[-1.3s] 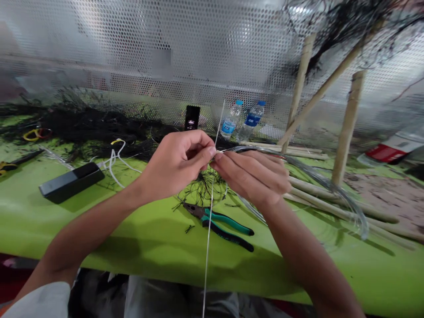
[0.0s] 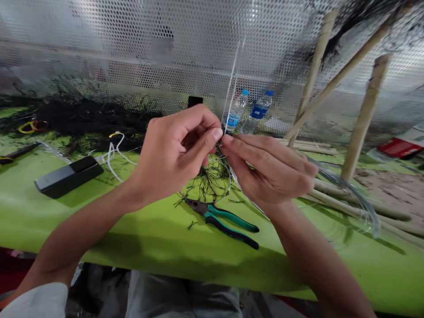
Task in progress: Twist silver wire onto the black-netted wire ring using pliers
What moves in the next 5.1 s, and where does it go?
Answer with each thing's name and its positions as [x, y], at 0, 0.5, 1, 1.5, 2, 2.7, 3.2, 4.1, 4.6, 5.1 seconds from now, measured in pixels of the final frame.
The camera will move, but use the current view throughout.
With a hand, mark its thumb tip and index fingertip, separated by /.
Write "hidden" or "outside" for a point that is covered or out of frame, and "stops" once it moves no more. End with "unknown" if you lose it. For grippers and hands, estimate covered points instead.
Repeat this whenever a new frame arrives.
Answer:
thin silver wire strands: [222, 137] [226, 137] [224, 144] [220, 141] [221, 140] [226, 136] [225, 136] [225, 147] [222, 145] [221, 142]
left hand: [221, 130]/[217, 149] [230, 130]/[221, 145] [225, 132]/[222, 143] [225, 135]/[218, 146] [225, 130]/[220, 140] [247, 128]/[226, 139] [244, 125]/[223, 136] [247, 144]/[226, 146] [239, 136]/[223, 142] [221, 130]/[220, 139]
right hand: [228, 146]/[213, 145] [235, 146]/[218, 146] [228, 146]/[218, 151] [224, 151]/[218, 151] [222, 147]/[218, 146] [225, 138]/[226, 142] [232, 144]/[228, 142] [221, 150]/[225, 152] [229, 150]/[222, 148] [223, 145]/[220, 150]

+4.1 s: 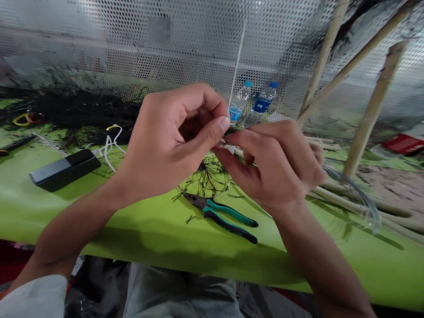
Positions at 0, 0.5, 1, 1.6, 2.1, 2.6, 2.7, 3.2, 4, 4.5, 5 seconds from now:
thin silver wire strands: [225, 137] [222, 135] [221, 132] [221, 129] [227, 125] [226, 137] [226, 138] [220, 131] [222, 134] [226, 129] [230, 139]
left hand: [249, 133]/[226, 136] [240, 125]/[222, 132] [221, 120]/[220, 129] [236, 109]/[220, 123] [233, 120]/[224, 127] [250, 126]/[228, 133] [246, 127]/[227, 133] [250, 131]/[220, 128] [241, 117]/[224, 127] [257, 128]/[224, 133] [238, 128]/[227, 136]
right hand: [220, 141]/[225, 143] [229, 141]/[221, 139] [222, 136]/[220, 141] [231, 135]/[230, 126] [229, 133]/[228, 130] [228, 140]/[230, 155] [230, 145]/[228, 155] [222, 144]/[216, 138] [229, 137]/[234, 130] [233, 143]/[216, 137] [231, 143]/[233, 162]

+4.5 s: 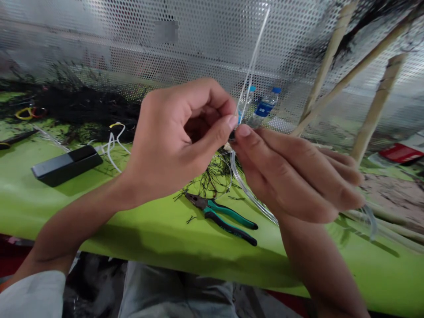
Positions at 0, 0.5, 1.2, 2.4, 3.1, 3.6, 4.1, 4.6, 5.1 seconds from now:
thin silver wire strands: [236, 130] [238, 140] [231, 137] [232, 136] [250, 72] [256, 71] [248, 91] [238, 89] [235, 97]
left hand: [269, 129]/[234, 133] [248, 129]/[237, 137] [248, 130]/[233, 132] [238, 120]/[232, 128] [297, 51]/[220, 111] [282, 60]/[220, 116] [251, 87]/[230, 110] [240, 76]/[214, 116] [238, 83]/[196, 123]
right hand: [240, 145]/[227, 137] [239, 144]/[240, 163] [235, 142]/[231, 142] [240, 140]/[236, 144] [257, 85]/[248, 80] [256, 92]/[258, 57] [258, 92]/[246, 90] [250, 100]/[242, 85] [229, 107]/[218, 102]

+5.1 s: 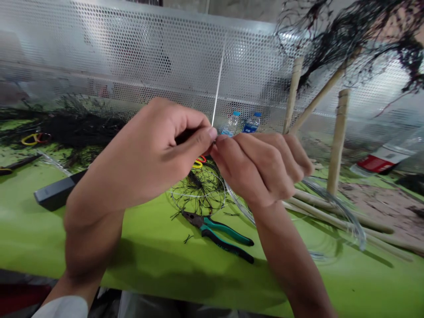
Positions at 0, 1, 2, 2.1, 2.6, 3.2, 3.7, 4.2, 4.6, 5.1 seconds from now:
thin silver wire strands: [213, 139] [216, 141] [213, 133] [214, 133] [213, 133] [211, 126] [211, 127] [219, 135] [218, 138] [212, 136]
left hand: [213, 131]/[185, 160] [218, 136]/[203, 159] [212, 126]/[197, 154] [213, 124]/[198, 152] [212, 126]/[194, 150] [210, 121]/[199, 144] [212, 121]/[191, 145] [216, 128]/[206, 148] [220, 129]/[208, 151] [218, 138]/[198, 154]
right hand: [211, 142]/[203, 140] [216, 139]/[217, 145] [226, 138]/[214, 131] [223, 135]/[214, 130] [218, 132]/[210, 138] [222, 133]/[211, 127] [222, 132]/[209, 127] [221, 137]/[220, 144] [219, 142]/[219, 152] [223, 144]/[208, 141]

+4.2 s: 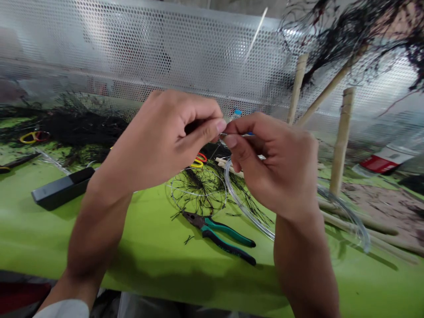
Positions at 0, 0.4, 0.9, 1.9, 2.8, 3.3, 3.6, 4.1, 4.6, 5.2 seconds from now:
thin silver wire strands: [223, 133] [221, 136] [215, 133] [221, 131] [226, 132] [214, 126] [217, 128] [233, 129] [224, 127] [231, 125]
left hand: [219, 125]/[208, 147] [223, 126]/[210, 150] [222, 136]/[200, 153] [221, 120]/[202, 149] [228, 120]/[209, 142] [212, 105]/[197, 141] [218, 113]/[196, 144] [231, 121]/[217, 149] [226, 113]/[205, 150] [229, 112]/[213, 150]
right hand: [224, 135]/[223, 143] [222, 140]/[222, 151] [226, 143]/[211, 140] [228, 131]/[228, 126] [228, 133]/[223, 140] [228, 136]/[219, 130] [225, 138]/[215, 134] [225, 131]/[236, 143] [239, 138]/[230, 127] [237, 134]/[227, 112]

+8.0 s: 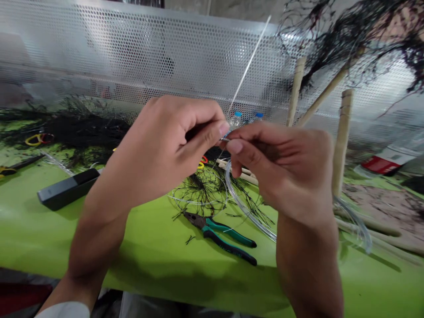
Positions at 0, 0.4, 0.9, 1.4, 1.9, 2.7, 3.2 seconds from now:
thin silver wire strands: [225, 138] [218, 134] [223, 139] [220, 132] [217, 132] [222, 139] [226, 146]
left hand: [227, 129]/[212, 152] [229, 124]/[203, 154] [229, 133]/[213, 156] [223, 120]/[202, 152] [231, 130]/[211, 149] [224, 144]/[212, 154] [226, 145]/[209, 160]
right hand: [227, 140]/[222, 154] [229, 142]/[218, 138] [225, 136]/[226, 141] [236, 138]/[234, 119] [225, 138]/[214, 134] [235, 150]/[225, 143] [226, 151]/[226, 158]

